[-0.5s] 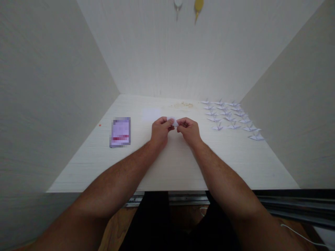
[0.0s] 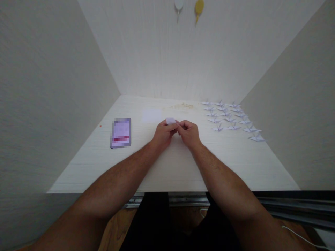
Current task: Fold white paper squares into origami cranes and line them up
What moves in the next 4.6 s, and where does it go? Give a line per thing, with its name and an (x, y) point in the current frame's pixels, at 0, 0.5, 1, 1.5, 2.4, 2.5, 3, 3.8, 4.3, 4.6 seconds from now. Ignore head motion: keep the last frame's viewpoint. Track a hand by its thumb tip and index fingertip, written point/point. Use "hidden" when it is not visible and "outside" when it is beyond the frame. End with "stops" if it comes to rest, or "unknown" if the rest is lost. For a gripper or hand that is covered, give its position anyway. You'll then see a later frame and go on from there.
partly folded white paper crane: (172, 123) (174, 123) (174, 123) (177, 121) (174, 121) (175, 121) (176, 123) (177, 128) stops
right hand: (176, 125)/(176, 128) (178, 125)/(178, 129) (176, 126)/(177, 129) (178, 124)/(179, 127) (177, 127)/(177, 127) (177, 126)/(178, 128) (179, 124)/(180, 120) (179, 126)/(179, 124) stops

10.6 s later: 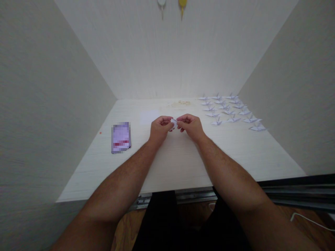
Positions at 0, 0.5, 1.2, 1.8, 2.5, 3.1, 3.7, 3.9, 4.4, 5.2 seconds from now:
left hand: (175, 123)/(173, 119) (175, 123)/(174, 123) (176, 123)/(174, 124) (154, 120)/(149, 116) (176, 121)/(173, 124) stops

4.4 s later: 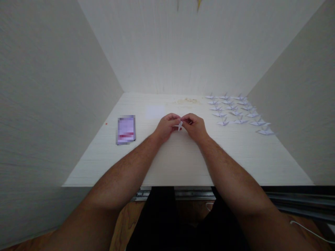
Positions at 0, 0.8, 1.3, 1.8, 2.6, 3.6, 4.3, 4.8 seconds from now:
partly folded white paper crane: (180, 125) (180, 125) (178, 121) (178, 122) (181, 120) stops

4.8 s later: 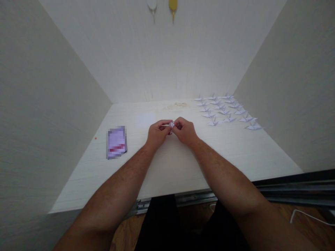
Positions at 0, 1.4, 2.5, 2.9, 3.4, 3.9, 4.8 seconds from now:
left hand: (173, 127)/(172, 121) (177, 129)/(174, 123) (169, 129)/(172, 122) (168, 128)/(171, 121) (165, 127)/(169, 119) (169, 127)/(172, 118) (172, 122)/(171, 120)
right hand: (173, 127)/(175, 128) (175, 124)/(175, 126) (174, 126)/(174, 126) (176, 126)/(174, 128) (176, 127)/(172, 123) (177, 124)/(171, 121) (177, 123)/(173, 123)

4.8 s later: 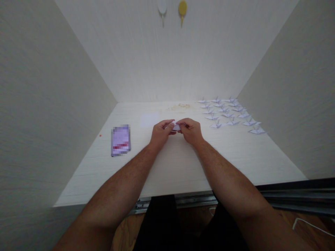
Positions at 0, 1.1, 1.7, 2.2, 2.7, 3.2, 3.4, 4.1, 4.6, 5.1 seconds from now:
left hand: (176, 123)/(175, 121) (173, 122)/(173, 124) (175, 122)/(175, 121) (175, 123)/(173, 125) (176, 124)/(175, 126) stops

